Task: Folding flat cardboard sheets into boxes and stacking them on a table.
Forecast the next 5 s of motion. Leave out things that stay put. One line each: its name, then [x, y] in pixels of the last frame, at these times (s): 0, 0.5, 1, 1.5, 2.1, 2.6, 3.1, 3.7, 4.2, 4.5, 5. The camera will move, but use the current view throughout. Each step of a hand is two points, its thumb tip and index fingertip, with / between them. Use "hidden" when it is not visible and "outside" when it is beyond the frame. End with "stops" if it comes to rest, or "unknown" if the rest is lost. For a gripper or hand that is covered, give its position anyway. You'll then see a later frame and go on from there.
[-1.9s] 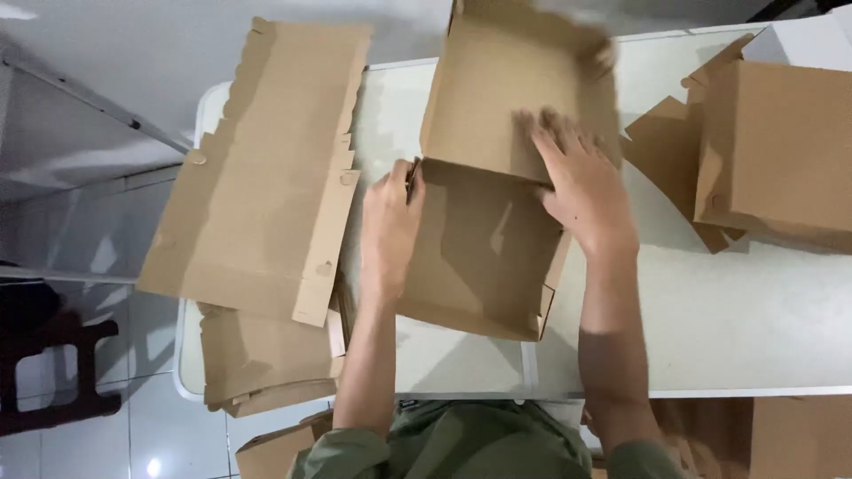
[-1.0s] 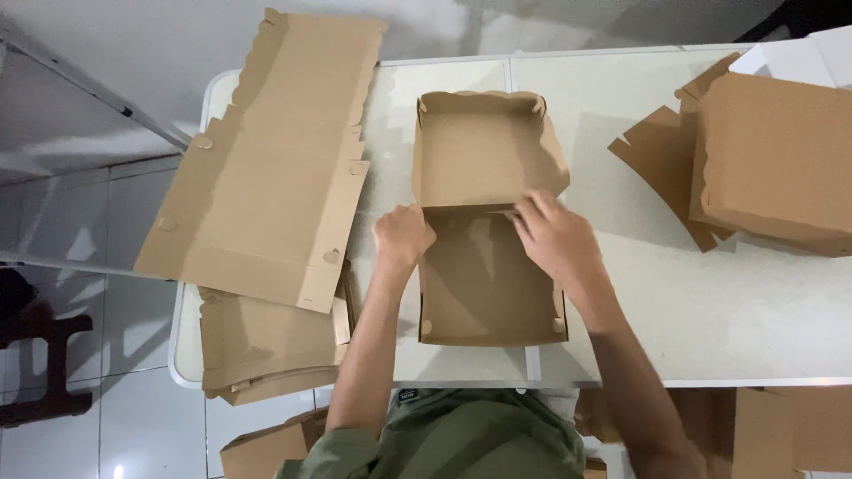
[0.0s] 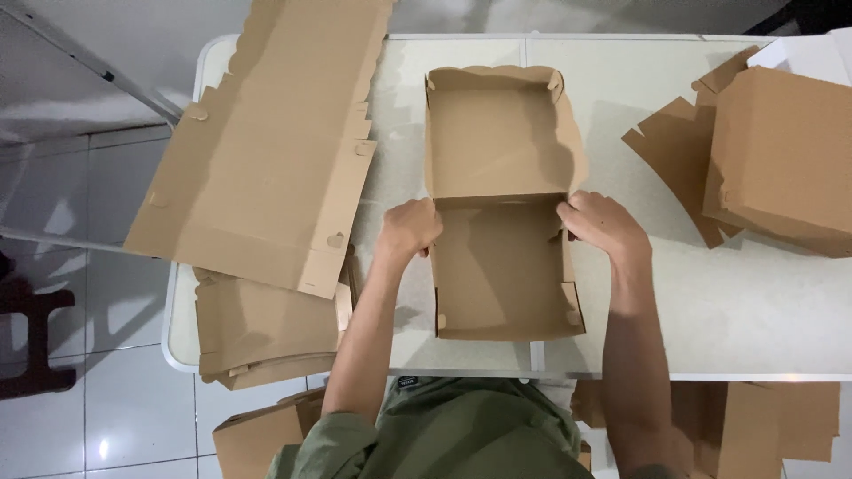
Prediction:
brown cardboard box with scalloped lid: [503, 208] [502, 208] [504, 208] [502, 208] [507, 210] [531, 212] [528, 218] [524, 218] [527, 202] [534, 185] [528, 199]
left hand: [430, 224]/[431, 243] [426, 226]/[426, 245] [430, 232]/[428, 246] [430, 229]/[426, 243] [435, 158]/[420, 151] [472, 153]/[446, 106] [469, 111]/[455, 133] [441, 118]/[431, 133] [439, 119]/[440, 150] [445, 105]/[442, 130] [450, 170]/[444, 129]
right hand: [565, 215]/[574, 233] [567, 220]/[578, 240] [566, 222]/[577, 233] [559, 218]/[573, 236] [618, 157]/[588, 161] [630, 153]/[638, 144] [665, 118]/[655, 167] [663, 128]/[657, 174] [673, 134]/[680, 184] [676, 120]/[678, 159] [614, 180]/[632, 177]

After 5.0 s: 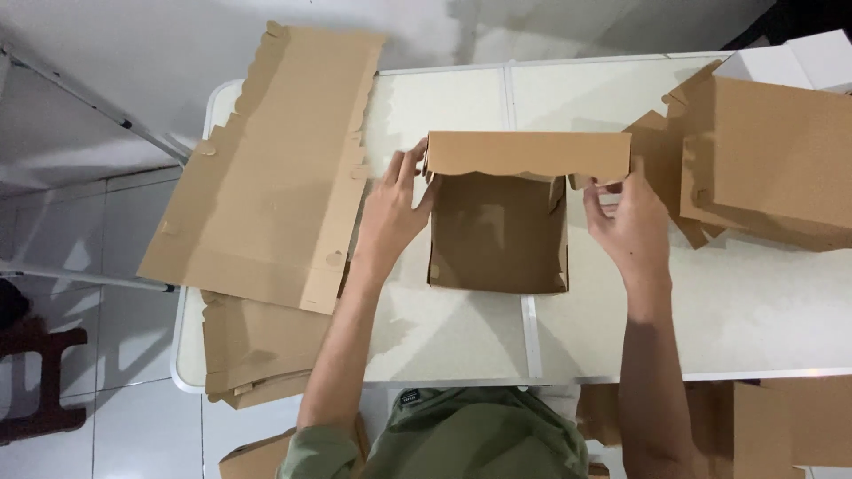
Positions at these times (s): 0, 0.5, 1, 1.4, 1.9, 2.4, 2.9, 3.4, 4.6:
brown cardboard box with scalloped lid: [509, 206] [512, 193] [493, 228] [497, 228] [498, 221] [500, 234] [499, 230] [493, 230] [488, 224]
left hand: [435, 183]/[427, 146] [431, 181]/[436, 161] [397, 199]/[409, 160] [435, 255]/[428, 229] [430, 260]/[420, 231] [436, 274]/[426, 243] [445, 298]/[446, 252] [419, 290]/[430, 259] [444, 263]/[437, 247]
right hand: [587, 184]/[603, 180] [574, 175]/[586, 146] [598, 213]/[584, 174] [554, 265]/[578, 231] [557, 261]/[569, 228] [561, 275]/[571, 233] [550, 301]/[577, 249] [558, 302]/[550, 263] [538, 274]/[551, 245]

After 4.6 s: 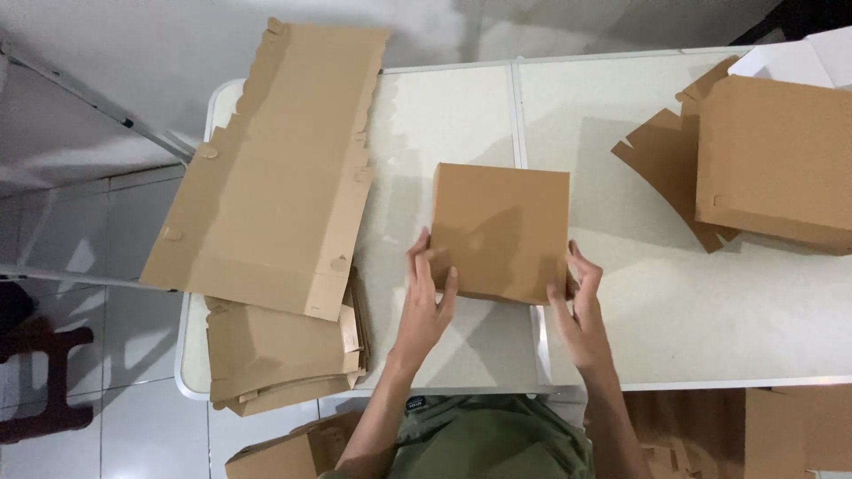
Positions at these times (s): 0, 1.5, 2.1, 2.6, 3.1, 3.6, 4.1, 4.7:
brown cardboard box with scalloped lid: [501, 232] [498, 219] [501, 216] [504, 215] [499, 217] [509, 216] [522, 213] [519, 261]
left hand: [454, 271]/[447, 255] [477, 281]/[488, 252] [479, 274]/[501, 252] [486, 271]/[503, 250] [446, 260]/[436, 217] [457, 271]/[432, 227] [481, 295]/[419, 240] [436, 308]/[419, 200]
right hand: [552, 284]/[566, 253] [523, 291]/[517, 257] [537, 283]/[516, 258] [538, 278]/[518, 257] [552, 277]/[577, 220] [548, 270]/[568, 232] [526, 263]/[530, 240] [545, 316]/[622, 220]

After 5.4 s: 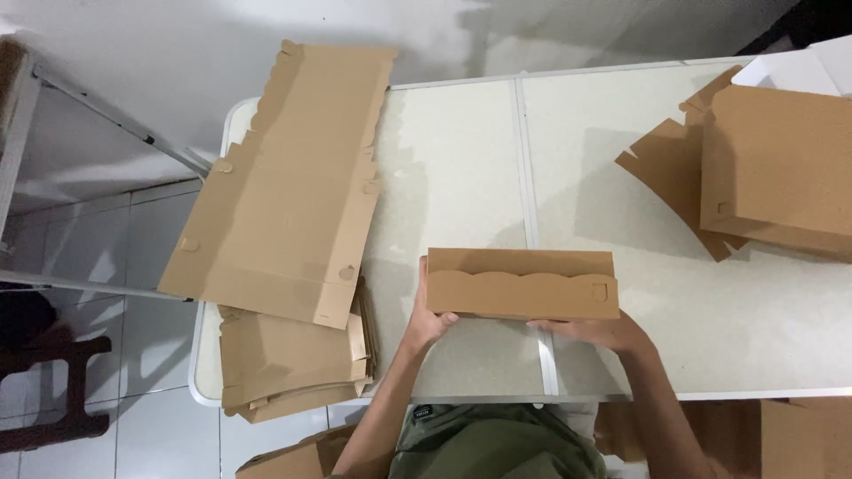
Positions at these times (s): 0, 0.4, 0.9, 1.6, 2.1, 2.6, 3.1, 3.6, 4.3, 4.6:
brown cardboard box with scalloped lid: [522, 283] [499, 263] [513, 242] [500, 293] [529, 257] [506, 267] [526, 300] [528, 291] [515, 224] [480, 253]
left hand: [467, 322]/[448, 256] [446, 252]/[422, 253] [425, 244]/[429, 235] [432, 279]/[403, 244] [478, 310]/[441, 265] [450, 289]/[414, 246] [471, 312]/[452, 245] [480, 328]/[448, 267] [374, 320]/[395, 242] [440, 255]/[426, 217]
right hand: [533, 328]/[538, 306] [543, 323]/[576, 263] [489, 326]/[506, 292] [578, 311]/[591, 261] [615, 303]/[604, 270] [591, 311]/[603, 271] [578, 337]/[636, 234] [550, 345]/[549, 298] [579, 261]/[583, 245] [530, 280]/[549, 233]

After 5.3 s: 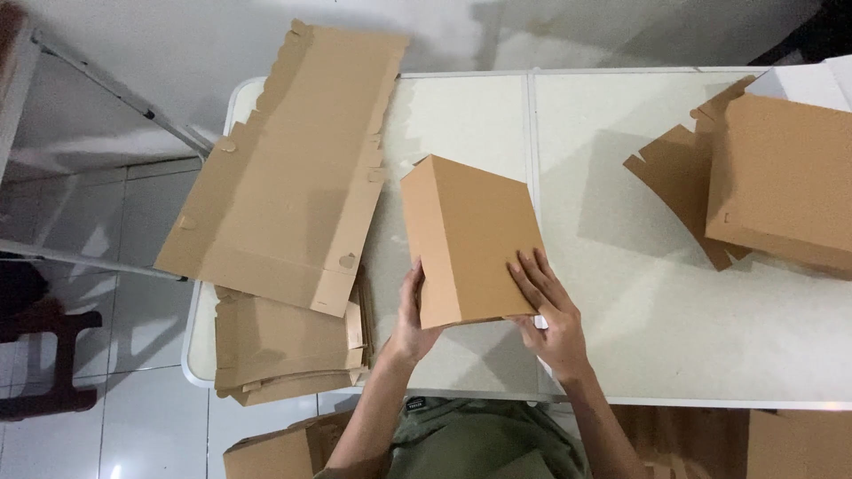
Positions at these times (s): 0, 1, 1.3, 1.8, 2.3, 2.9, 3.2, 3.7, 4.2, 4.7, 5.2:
brown cardboard box with scalloped lid: [474, 242] [552, 216] [530, 225] [526, 225] [486, 232] [494, 234] [511, 231] [510, 222] [496, 216] [490, 216] [487, 214]
left hand: [421, 260]/[453, 242] [407, 267]/[439, 249] [393, 269]/[420, 253] [397, 267]/[425, 256] [408, 276]/[427, 251] [442, 276]/[425, 245] [417, 254]/[392, 227] [437, 229]/[428, 243] [448, 261]/[425, 268] [458, 270]/[426, 268] [454, 222]/[429, 187]
right hand: [498, 315]/[509, 264] [658, 278]/[629, 247] [643, 264]/[590, 261] [533, 307]/[559, 259] [535, 312]/[567, 226] [560, 287]/[553, 246] [588, 290]/[615, 258] [538, 306]/[547, 292] [579, 265]/[559, 273] [563, 262]/[565, 256] [524, 229]/[559, 185]

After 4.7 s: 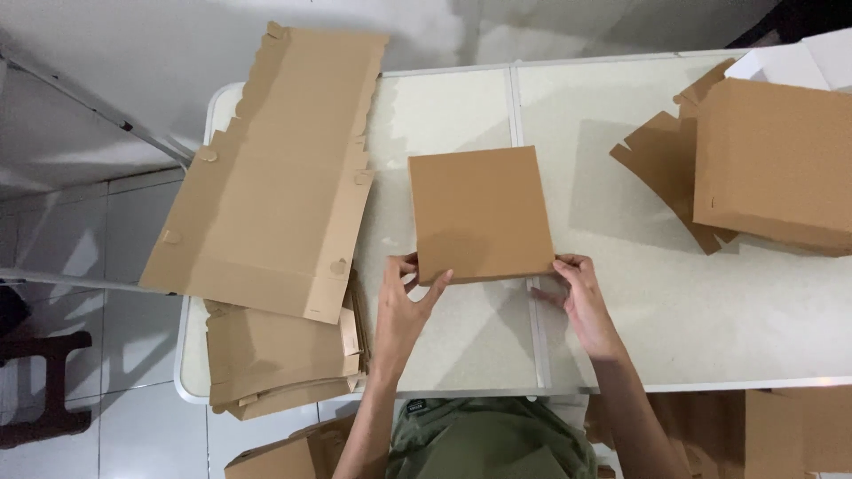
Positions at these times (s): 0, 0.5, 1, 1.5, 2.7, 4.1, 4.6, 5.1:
brown cardboard box with scalloped lid: [481, 216] [477, 214] [482, 209] [486, 222] [515, 224] outside stops
left hand: [451, 272]/[419, 272] [444, 225]/[417, 189] [434, 227]/[411, 193] [456, 241]/[419, 212] [446, 274]/[423, 249] [472, 288]/[492, 270] [491, 294]/[507, 276] [558, 276]/[570, 274]
right hand: [555, 258]/[558, 252] [515, 228]/[548, 181] [524, 215]/[540, 186] [523, 235]/[545, 210] [578, 302]/[556, 287] [599, 190]/[612, 160] [670, 153]/[692, 122] [846, 197]/[826, 201]

